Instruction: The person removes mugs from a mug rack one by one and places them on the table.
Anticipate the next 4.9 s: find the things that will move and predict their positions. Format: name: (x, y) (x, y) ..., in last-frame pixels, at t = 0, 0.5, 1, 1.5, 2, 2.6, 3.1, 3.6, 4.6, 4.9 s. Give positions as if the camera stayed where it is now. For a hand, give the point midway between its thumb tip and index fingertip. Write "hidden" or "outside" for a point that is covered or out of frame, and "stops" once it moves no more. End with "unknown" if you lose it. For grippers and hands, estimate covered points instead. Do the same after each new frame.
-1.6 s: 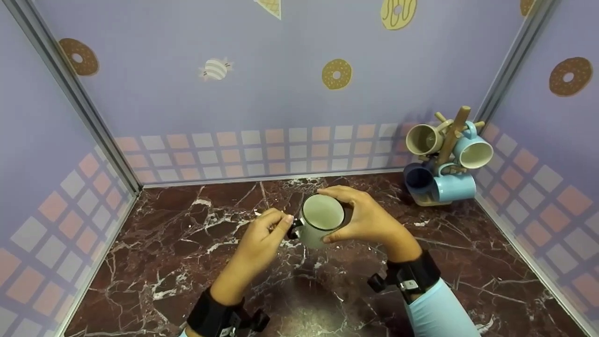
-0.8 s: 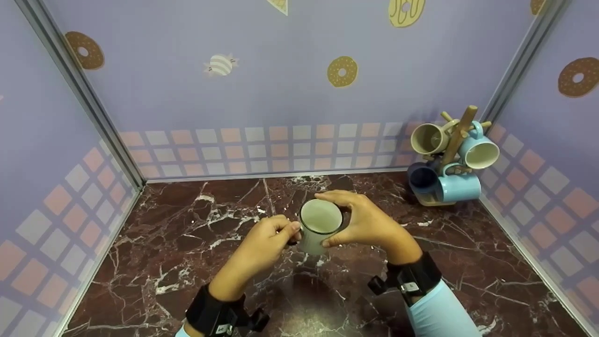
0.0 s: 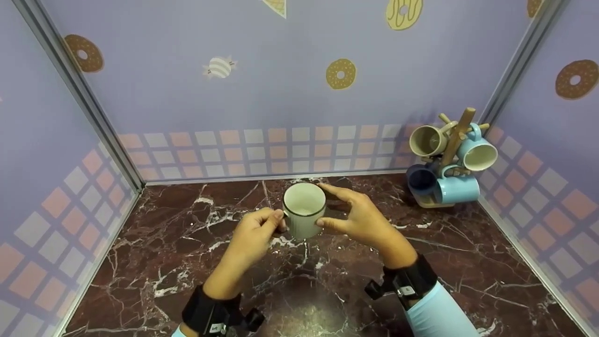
white ribbed mug with black rim: (304, 209) (245, 183) (182, 189) (157, 202) (146, 211) stops
left hand: (280, 217) (230, 194) (174, 197) (148, 211) (140, 220) (137, 220) (133, 220) (139, 219) (243, 183) (284, 200)
right hand: (314, 200) (311, 204) (284, 238) unknown

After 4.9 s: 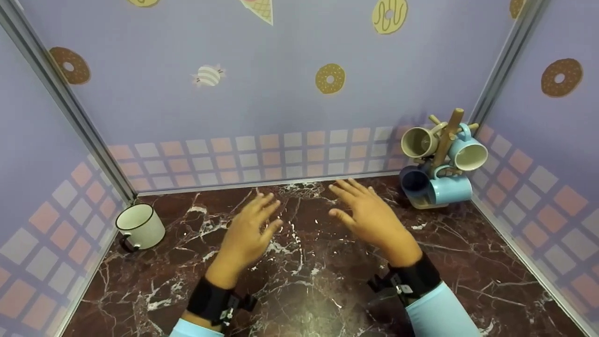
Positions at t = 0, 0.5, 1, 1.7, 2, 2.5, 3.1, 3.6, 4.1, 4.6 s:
light blue mug: (467, 153) (467, 153) (467, 153) (467, 153) (467, 153) (467, 153) (457, 153) (453, 157) (448, 158) (442, 160)
left hand: (277, 207) (300, 224) (318, 241) (327, 253) stops
right hand: (326, 194) (360, 166) (410, 126) (449, 109) (452, 107) (453, 109) (452, 111) (449, 112) (445, 114) (443, 115)

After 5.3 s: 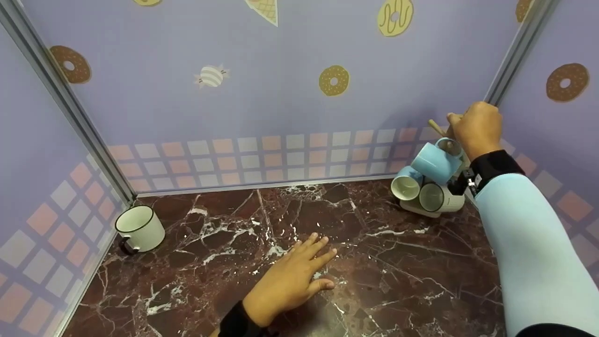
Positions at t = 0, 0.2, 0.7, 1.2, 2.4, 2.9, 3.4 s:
light blue mug: (436, 163) (436, 162) (435, 163) (435, 163) (436, 163) (438, 160) (415, 161)
left hand: (334, 262) (334, 262) (335, 264) (334, 259) (345, 270) unknown
right hand: (448, 122) (447, 121) (452, 112) (464, 128) (439, 164) (441, 162) (418, 165)

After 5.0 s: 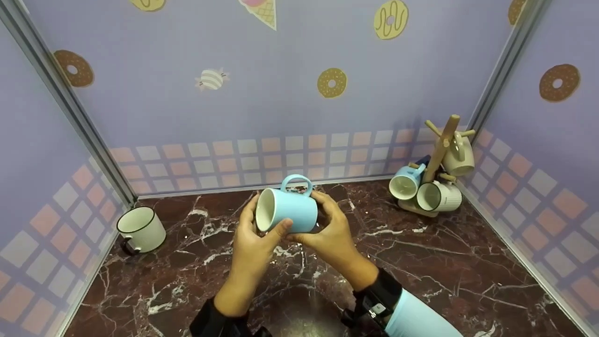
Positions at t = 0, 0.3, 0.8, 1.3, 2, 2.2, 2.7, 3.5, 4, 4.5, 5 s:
light blue mug: (287, 211) (283, 214) (283, 218) (286, 230) (296, 228) (295, 218) (300, 203) (291, 203) (231, 192) (187, 208) (182, 220)
left hand: (271, 202) (272, 204) (272, 208) (274, 214) (274, 209) (272, 207) (281, 217) (276, 219) (220, 205) (180, 217) (176, 227)
right hand: (293, 209) (290, 209) (297, 201) (294, 218) (300, 233) (295, 224) (297, 211) (296, 209) (287, 216) (269, 238) (258, 264)

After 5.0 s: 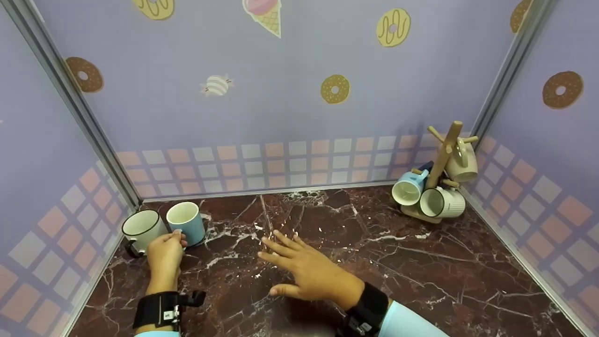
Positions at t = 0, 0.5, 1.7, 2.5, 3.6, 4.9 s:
left hand: (180, 230) (180, 233) (182, 206) (282, 212) (316, 235) (331, 253)
right hand: (261, 268) (261, 268) (301, 215) (329, 195) (395, 141) (449, 121)

